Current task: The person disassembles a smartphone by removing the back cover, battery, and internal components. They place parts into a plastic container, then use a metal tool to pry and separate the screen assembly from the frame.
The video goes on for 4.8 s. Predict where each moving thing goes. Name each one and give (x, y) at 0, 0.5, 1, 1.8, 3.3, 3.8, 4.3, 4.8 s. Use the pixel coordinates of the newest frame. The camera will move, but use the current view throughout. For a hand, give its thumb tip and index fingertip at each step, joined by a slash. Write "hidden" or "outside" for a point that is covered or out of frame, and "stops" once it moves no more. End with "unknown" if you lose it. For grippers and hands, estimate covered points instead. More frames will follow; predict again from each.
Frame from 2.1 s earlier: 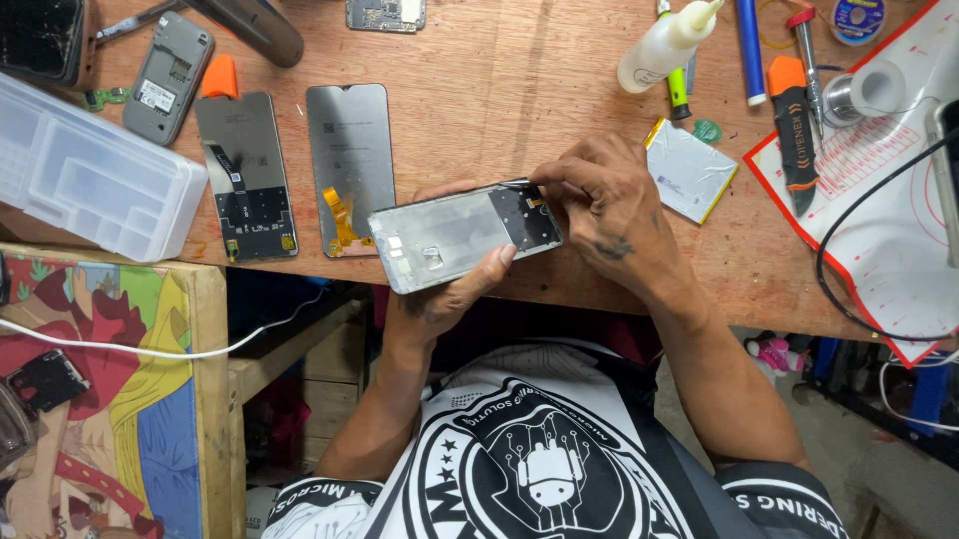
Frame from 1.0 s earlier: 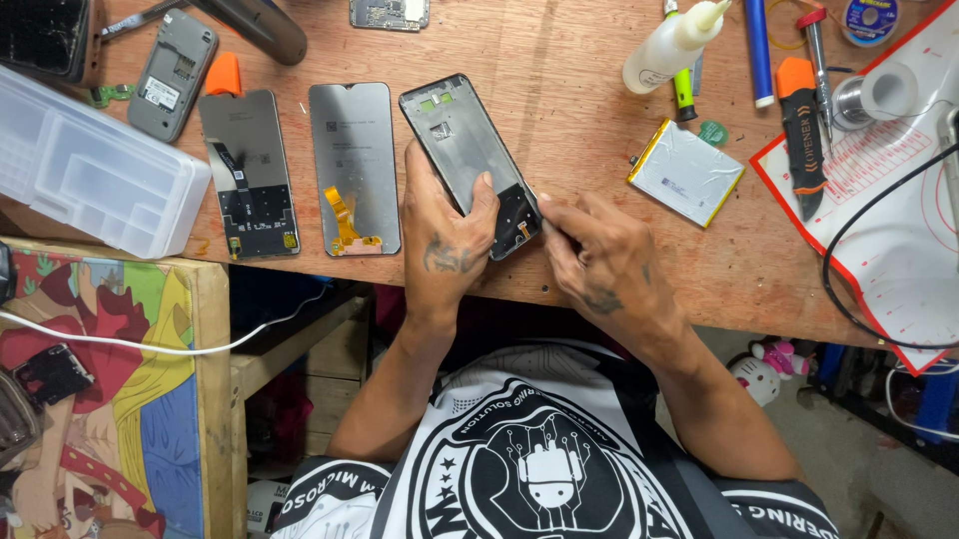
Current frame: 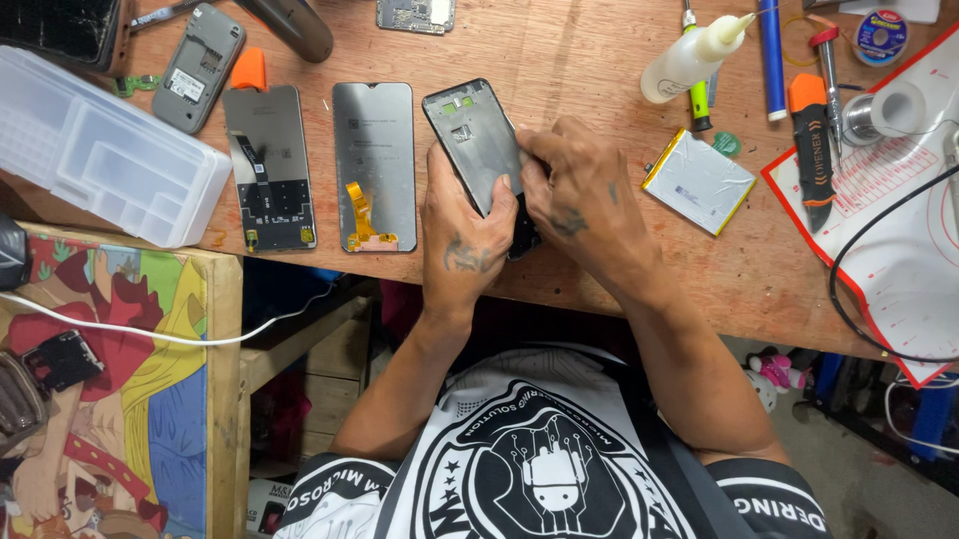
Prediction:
phone frame with silver and black interior: (481, 165) (487, 165) (511, 184) (563, 241) (544, 227) (547, 210) stops
phone screen with orange flex cable: (375, 166) (375, 166) (375, 166) (375, 166) (375, 166) (375, 166) (379, 167) (344, 153)
metal tweezers: hidden hidden (529, 123) (688, 193) (660, 242) (628, 215) stops
left hand: (505, 177)/(479, 147) (504, 174)/(479, 147) (520, 201)/(513, 145) (514, 216)/(504, 133) (562, 240)/(534, 178) (478, 185)/(438, 128) (414, 178)/(333, 103) (300, 147)/(305, 151)
right hand: (522, 153)/(517, 137) (511, 117)/(504, 98) (548, 140)/(558, 132) (643, 195)/(645, 209) (630, 230)/(620, 218) (609, 208)/(613, 180) (604, 208)/(610, 185) (601, 212)/(611, 186)

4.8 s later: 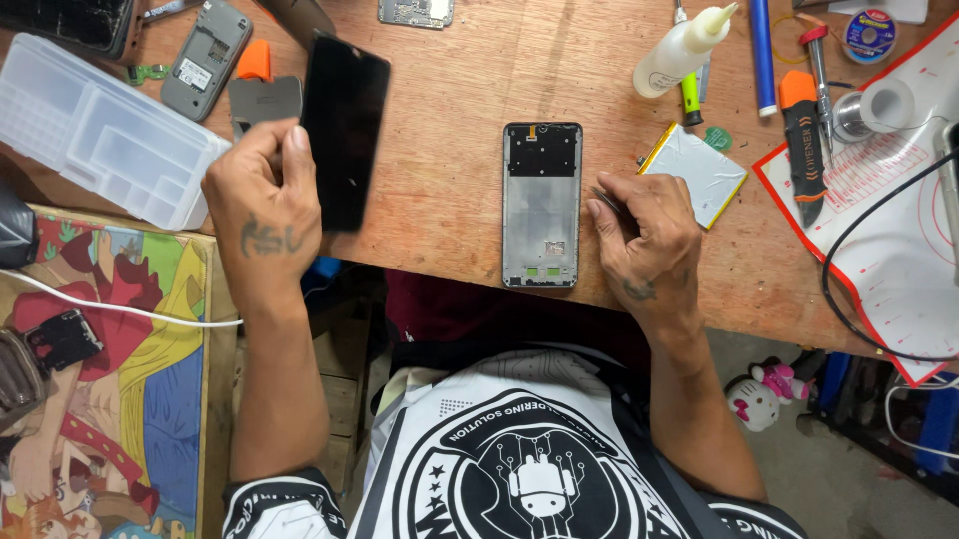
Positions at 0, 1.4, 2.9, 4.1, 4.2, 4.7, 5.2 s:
phone screen with orange flex cable: (342, 135) (506, 261) (506, 262) (526, 254) (528, 254) (522, 242) (534, 227)
metal tweezers: (617, 208) hidden hidden (606, 189) stops
left hand: (298, 126)/(304, 131) (470, 242)/(486, 232) (473, 238)/(479, 228) (491, 224)/(501, 218) (493, 222)/(502, 219) (489, 210)/(498, 204) (510, 185)/(518, 177)
right hand: (594, 200)/(604, 173) (584, 209)/(583, 218) (588, 222)/(589, 227) (614, 225)/(604, 231) (616, 223)/(606, 228) (610, 217)/(600, 220) (624, 211)/(611, 216)

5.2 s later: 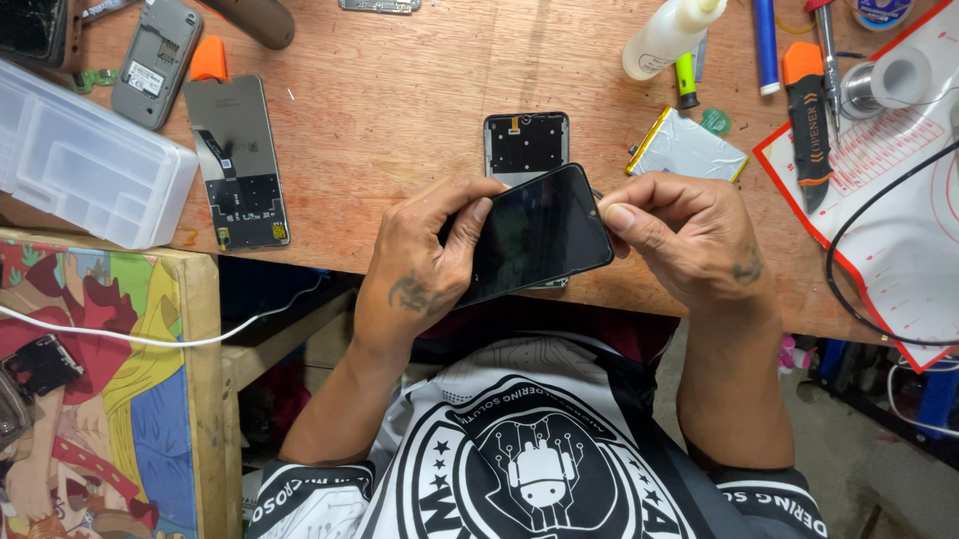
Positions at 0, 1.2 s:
phone screen with orange flex cable: (521, 237) (525, 214)
left hand: (493, 195)/(501, 185) (547, 209)/(531, 162)

